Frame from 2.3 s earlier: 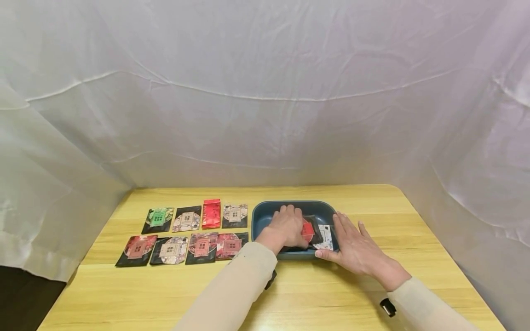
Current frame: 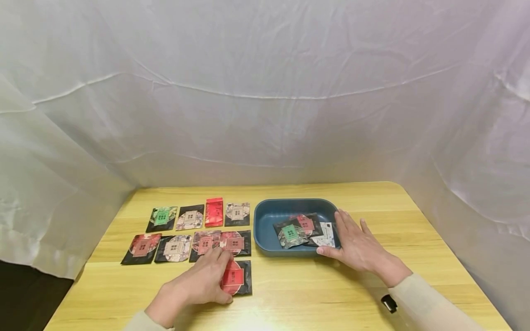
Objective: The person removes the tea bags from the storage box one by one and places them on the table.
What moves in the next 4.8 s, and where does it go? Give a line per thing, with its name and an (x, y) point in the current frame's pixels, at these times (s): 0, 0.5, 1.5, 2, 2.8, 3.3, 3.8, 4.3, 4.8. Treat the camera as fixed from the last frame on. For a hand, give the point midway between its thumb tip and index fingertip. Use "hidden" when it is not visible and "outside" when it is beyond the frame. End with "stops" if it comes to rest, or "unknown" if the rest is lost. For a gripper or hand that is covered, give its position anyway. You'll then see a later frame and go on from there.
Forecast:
left hand: (235, 281) (236, 283) (242, 253) (279, 225) (296, 232) (296, 231) (295, 233) (295, 231) (293, 228)

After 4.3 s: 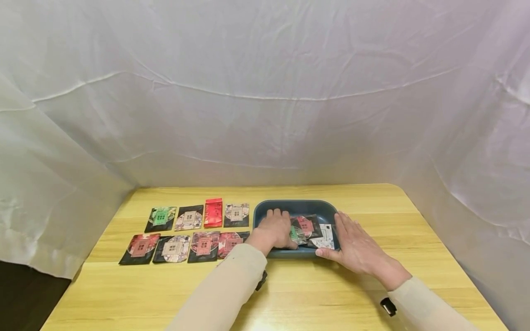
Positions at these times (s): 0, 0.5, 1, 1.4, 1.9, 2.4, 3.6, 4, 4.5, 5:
dark tea bag with green label: (295, 234) (292, 230) (287, 228) (283, 227) (274, 230) (258, 241) (196, 274) (196, 280) stops
left hand: (294, 233) (292, 229) (286, 227) (283, 228) (275, 231) (259, 242) (200, 271) (200, 278) (200, 283) (201, 283)

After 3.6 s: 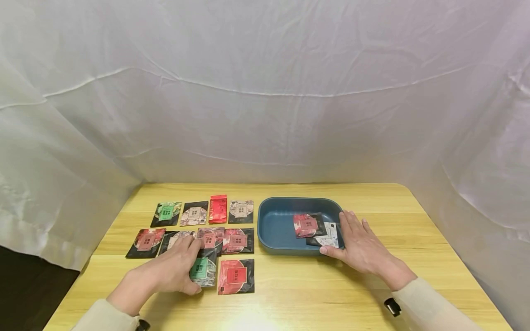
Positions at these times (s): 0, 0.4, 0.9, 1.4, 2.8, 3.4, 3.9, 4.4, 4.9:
dark tea bag with pink label: (309, 225) (309, 225) (309, 225) (309, 225) (311, 225) (310, 226) (297, 229) stops
left hand: (205, 266) (204, 273) (205, 278) (206, 278) (308, 219) (310, 228) (293, 233) (292, 238) (294, 232)

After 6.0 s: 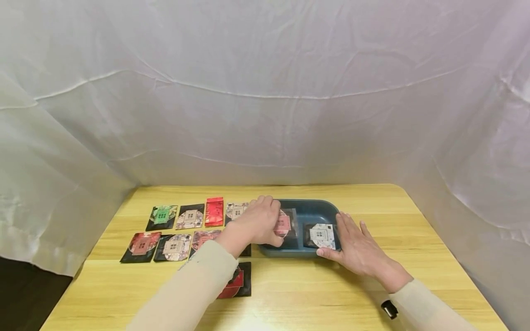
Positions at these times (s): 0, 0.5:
dark tea bag with pink label: (283, 223) (254, 224)
left hand: (280, 228) (254, 229)

